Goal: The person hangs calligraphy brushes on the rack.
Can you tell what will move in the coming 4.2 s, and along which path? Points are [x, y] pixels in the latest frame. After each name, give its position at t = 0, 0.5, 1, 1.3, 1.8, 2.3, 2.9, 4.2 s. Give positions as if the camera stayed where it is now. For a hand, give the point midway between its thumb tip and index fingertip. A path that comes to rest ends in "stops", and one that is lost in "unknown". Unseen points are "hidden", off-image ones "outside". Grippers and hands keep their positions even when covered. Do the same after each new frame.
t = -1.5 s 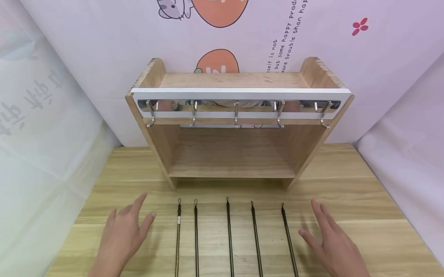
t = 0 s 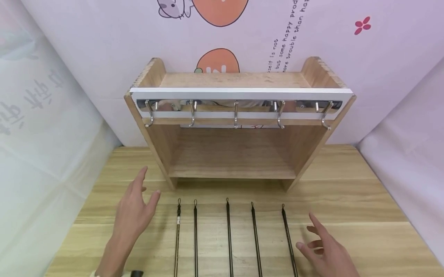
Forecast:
left hand: [156, 179] [154, 172] [154, 166] [154, 162] [152, 156] [155, 150] [155, 143] [159, 143]
right hand: [307, 228] [307, 232] [307, 236] [305, 237] [305, 239] [308, 240] [309, 242] [297, 245]

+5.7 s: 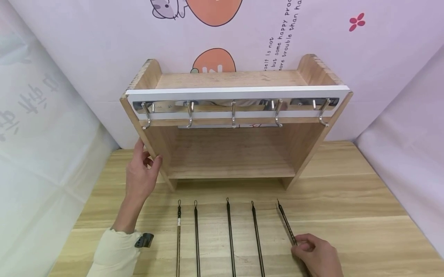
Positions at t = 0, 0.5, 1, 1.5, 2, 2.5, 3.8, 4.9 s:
dark brown calligraphy brush: [294, 242] [298, 238] [300, 235] [300, 231] [303, 223] [306, 216] [319, 189] [322, 182]
right hand: [299, 245] [302, 240] [302, 237] [302, 230] [304, 221] [307, 214] [322, 190] [326, 181]

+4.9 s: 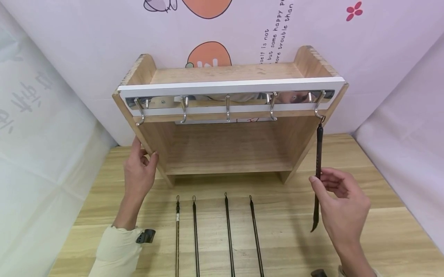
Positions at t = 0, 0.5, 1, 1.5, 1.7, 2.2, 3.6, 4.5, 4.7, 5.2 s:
dark brown calligraphy brush: [318, 175] [318, 175] [319, 175] [316, 175] [313, 173] [310, 167] [299, 150] stops
right hand: [322, 174] [322, 173] [323, 172] [320, 171] [317, 170] [313, 169] [306, 171] [299, 177] [296, 179] [291, 187]

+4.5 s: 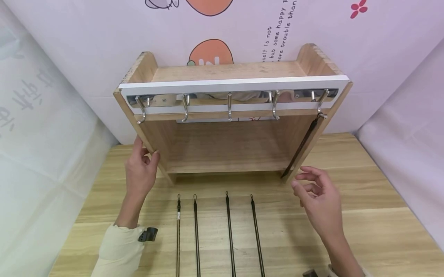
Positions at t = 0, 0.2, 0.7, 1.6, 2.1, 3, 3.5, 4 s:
right hand: [301, 176] [298, 178] [293, 186] [287, 201] [282, 211] [277, 224] [271, 228] [265, 231]

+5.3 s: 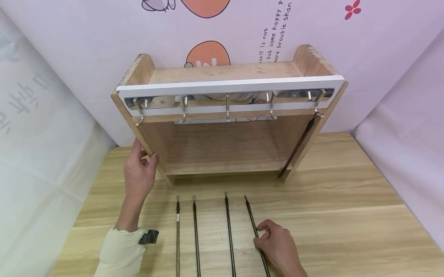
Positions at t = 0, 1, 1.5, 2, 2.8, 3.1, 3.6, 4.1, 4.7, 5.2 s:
dark brown calligraphy brush: [258, 239] [264, 230] [268, 223] [269, 216] [268, 211] [269, 204] [274, 191] [281, 178] [278, 172] [276, 171]
right hand: [261, 236] [267, 230] [270, 221] [271, 216] [268, 209] [271, 203] [276, 193] [282, 181] [279, 174] [278, 173]

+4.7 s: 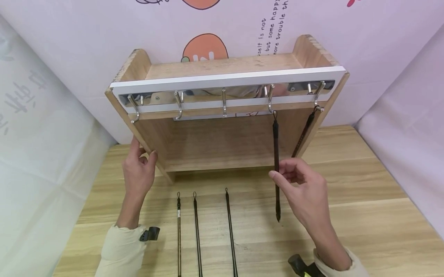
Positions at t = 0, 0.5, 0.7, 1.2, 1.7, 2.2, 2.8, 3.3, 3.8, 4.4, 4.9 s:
dark brown calligraphy brush: [277, 168] [276, 167] [276, 168] [276, 168] [274, 169] [270, 165] [267, 159] [262, 144] stops
right hand: [278, 170] [277, 169] [278, 169] [277, 168] [276, 167] [273, 165] [270, 163] [270, 165] [275, 165] [280, 163] [288, 161]

